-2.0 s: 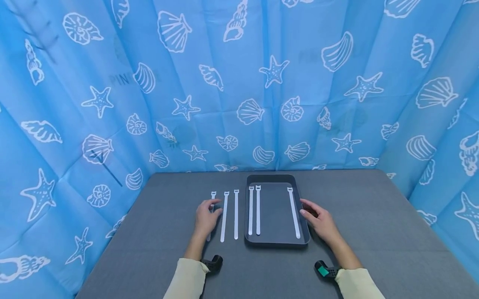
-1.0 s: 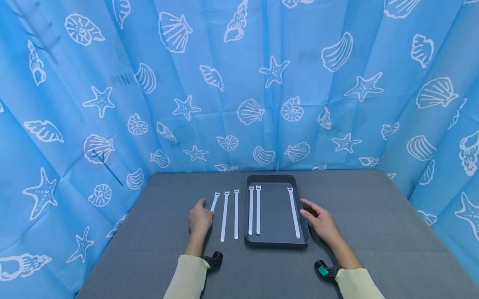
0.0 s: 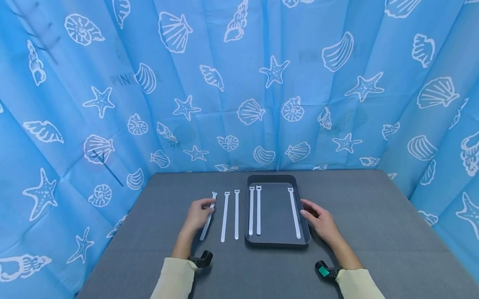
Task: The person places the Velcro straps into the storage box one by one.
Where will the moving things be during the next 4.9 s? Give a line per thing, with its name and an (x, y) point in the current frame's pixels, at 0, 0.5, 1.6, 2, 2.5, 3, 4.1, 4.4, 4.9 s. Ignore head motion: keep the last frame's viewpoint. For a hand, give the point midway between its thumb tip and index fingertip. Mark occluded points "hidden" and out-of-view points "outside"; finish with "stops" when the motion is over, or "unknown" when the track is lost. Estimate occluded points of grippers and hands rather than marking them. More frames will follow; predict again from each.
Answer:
white Velcro strap: (209, 217) (220, 208) (267, 208) (279, 214) (283, 219) (282, 218) (283, 217) (285, 216) (286, 214)
left hand: (218, 204) (227, 197) (273, 196) (285, 203) (292, 209) (291, 211) (291, 218) (293, 215) (295, 214)

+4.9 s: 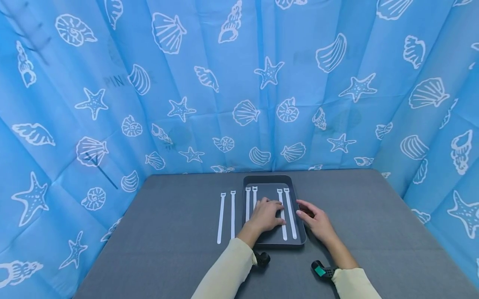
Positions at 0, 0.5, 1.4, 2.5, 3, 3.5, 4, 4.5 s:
white Velcro strap: (221, 218) (221, 218) (221, 218) (221, 218) (217, 218) (215, 220) (218, 215) (230, 206)
left hand: (291, 214) (289, 209) (251, 198) (226, 208) (221, 210) (220, 210) (226, 204) (239, 195)

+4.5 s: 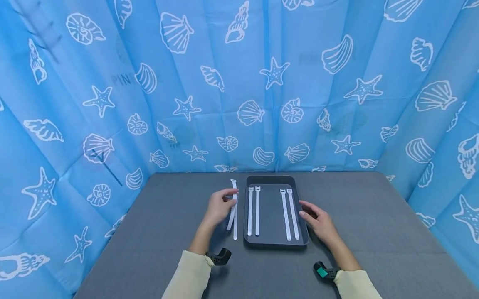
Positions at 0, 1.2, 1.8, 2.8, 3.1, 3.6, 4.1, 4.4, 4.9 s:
white Velcro strap: (234, 205) (262, 205) (272, 211) (274, 218) (274, 218) (275, 218) (274, 215) stops
left hand: (242, 195) (269, 194) (280, 202) (284, 211) (282, 211) (283, 217) (283, 215) (285, 214) (287, 213)

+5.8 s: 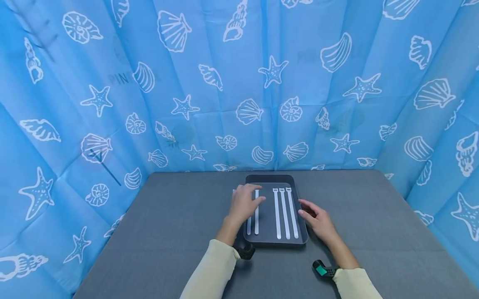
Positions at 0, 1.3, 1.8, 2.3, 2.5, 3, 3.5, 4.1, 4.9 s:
white Velcro strap: hidden (235, 214) (231, 214) (229, 213) (228, 213) (229, 215) (228, 217) (230, 213) (240, 203)
left hand: (268, 192) (241, 205) (238, 205) (233, 206) (233, 207) (236, 207) (236, 208) (236, 200) (247, 191)

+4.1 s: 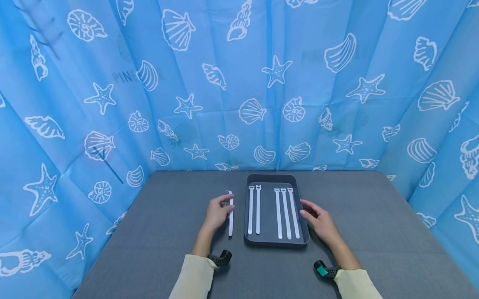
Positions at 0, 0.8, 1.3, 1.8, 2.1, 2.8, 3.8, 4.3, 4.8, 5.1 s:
white Velcro strap: (231, 213) (242, 203) (258, 202) (266, 208) (270, 212) stops
left hand: (238, 200) (249, 190) (265, 191) (274, 197) (277, 200) (278, 202) (277, 205) stops

